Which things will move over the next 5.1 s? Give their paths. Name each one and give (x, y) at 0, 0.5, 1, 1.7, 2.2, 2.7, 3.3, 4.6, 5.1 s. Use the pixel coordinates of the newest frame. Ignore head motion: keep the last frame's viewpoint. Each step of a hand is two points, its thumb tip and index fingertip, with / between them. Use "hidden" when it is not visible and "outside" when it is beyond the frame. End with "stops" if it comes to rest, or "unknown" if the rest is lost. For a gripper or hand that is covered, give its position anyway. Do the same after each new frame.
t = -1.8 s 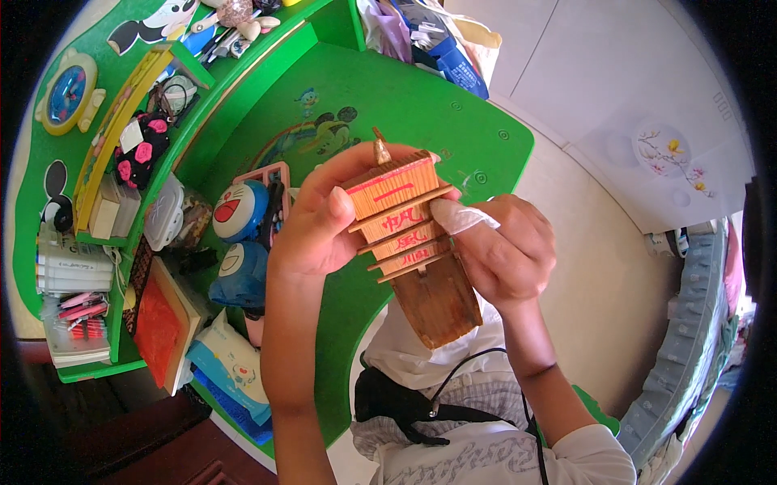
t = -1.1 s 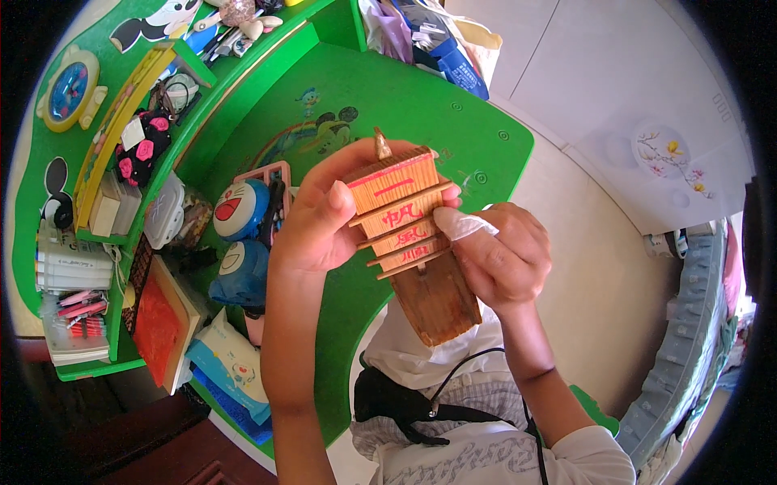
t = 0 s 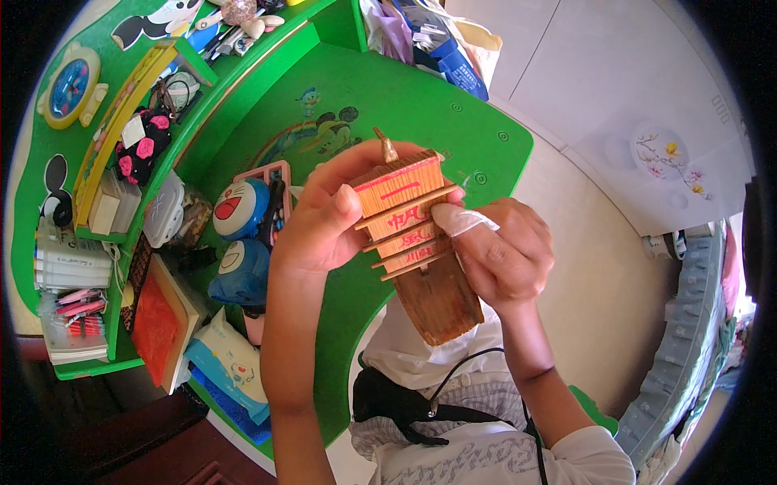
white cleaning wipe: (463, 219) (458, 221) (460, 216) (456, 217) (456, 202) (449, 214) (448, 203) stops

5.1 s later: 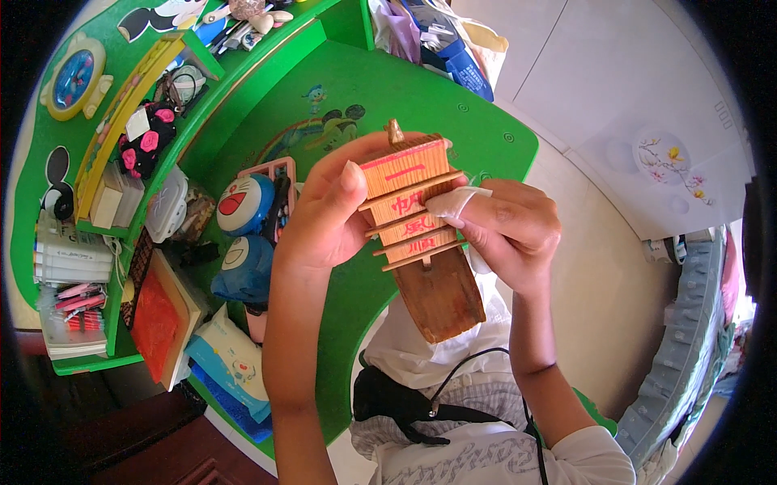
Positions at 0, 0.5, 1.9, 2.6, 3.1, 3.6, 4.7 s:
white cleaning wipe: (454, 204) (458, 195) (509, 220) (409, 225) (417, 217) (465, 189) (438, 192)
left hand: (335, 163)/(421, 140) (344, 174)/(423, 140) (346, 157)/(424, 135) (351, 158)/(423, 126) (353, 163)/(427, 125) (346, 157)/(421, 122) (346, 161)/(423, 118)
right hand: (457, 222)/(446, 206) (456, 214)/(450, 197) (506, 227)/(506, 215) (429, 255)/(408, 224) (436, 246)/(416, 215) (468, 215)/(454, 182) (446, 223)/(434, 193)

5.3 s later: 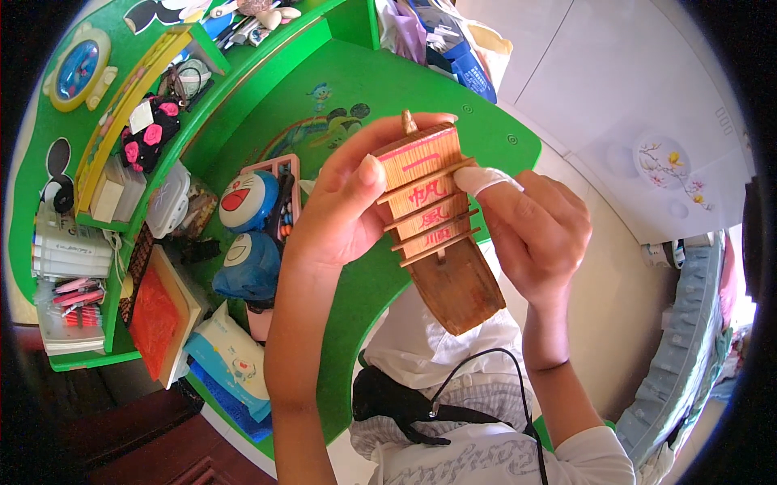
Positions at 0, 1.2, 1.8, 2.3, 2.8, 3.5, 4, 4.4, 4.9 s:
white cleaning wipe: (484, 181) (416, 224) (463, 193) (486, 182) (495, 176) (477, 190) (445, 200) (488, 190) (462, 203)
right hand: (483, 209)/(475, 178) (441, 256)/(424, 231) (467, 220)/(456, 190) (481, 209)/(477, 175) (489, 206)/(489, 175) (472, 218)/(466, 183) (457, 239)/(443, 203) (480, 220)/(478, 193) (467, 238)/(450, 200)

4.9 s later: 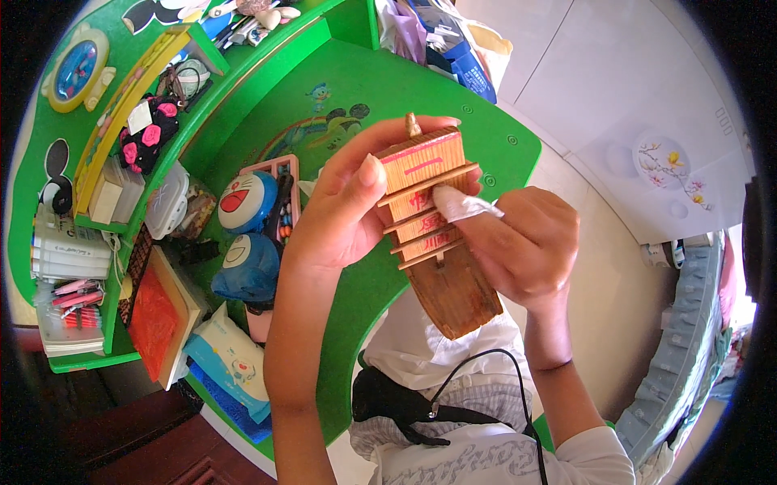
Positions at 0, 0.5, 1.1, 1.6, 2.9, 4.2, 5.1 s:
white cleaning wipe: (463, 205) (418, 226) (468, 200) (425, 221) (473, 205) (428, 222) (433, 211)
right hand: (468, 239)/(451, 201) (443, 260)/(424, 239) (471, 233)/(457, 198) (446, 253)/(431, 232) (481, 227)/(468, 213) (445, 250)/(433, 230) (453, 240)/(438, 215)

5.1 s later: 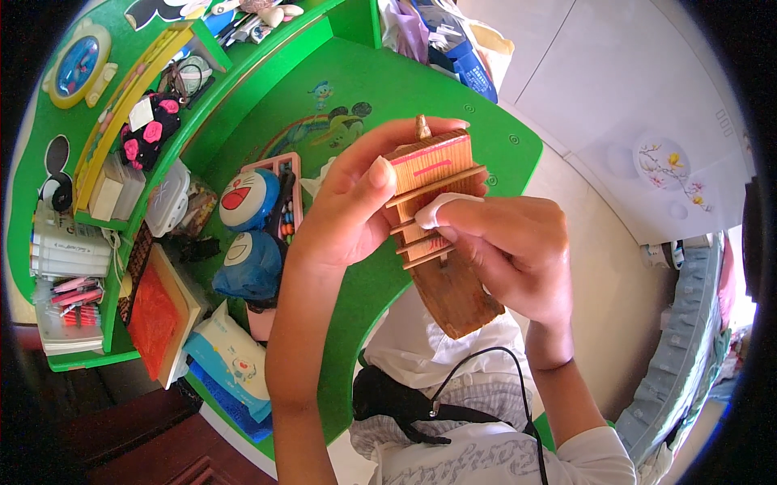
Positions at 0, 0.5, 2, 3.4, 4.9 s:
white cleaning wipe: (438, 209) (431, 214) (432, 208) (421, 216) (432, 206)
right hand: (458, 238)/(443, 213) (453, 240)/(436, 218) (451, 238)/(441, 214) (437, 235)/(435, 227) (449, 234)/(439, 215)

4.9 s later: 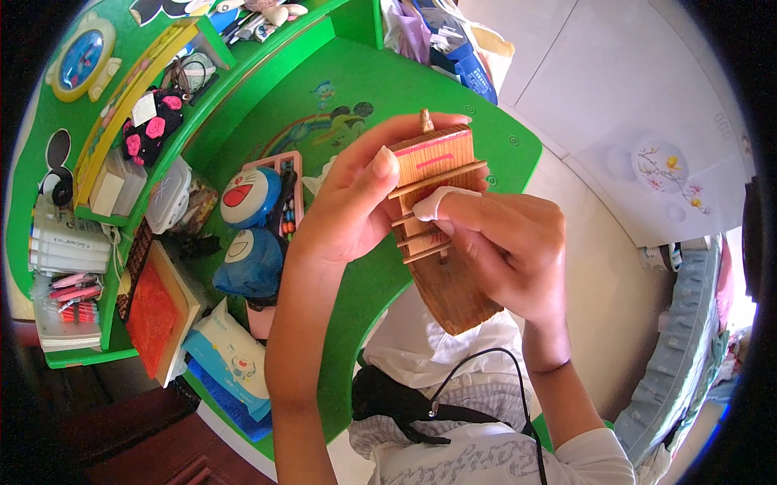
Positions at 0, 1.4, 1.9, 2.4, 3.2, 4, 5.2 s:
white cleaning wipe: (436, 202) (454, 190) (454, 194) (463, 193) (472, 185) (475, 198) (455, 190)
right hand: (452, 231)/(443, 211) (465, 216)/(461, 196) (464, 218)/(457, 200) (476, 214)/(467, 199) (489, 202)/(477, 186) (485, 216)/(480, 202) (468, 212)/(461, 196)

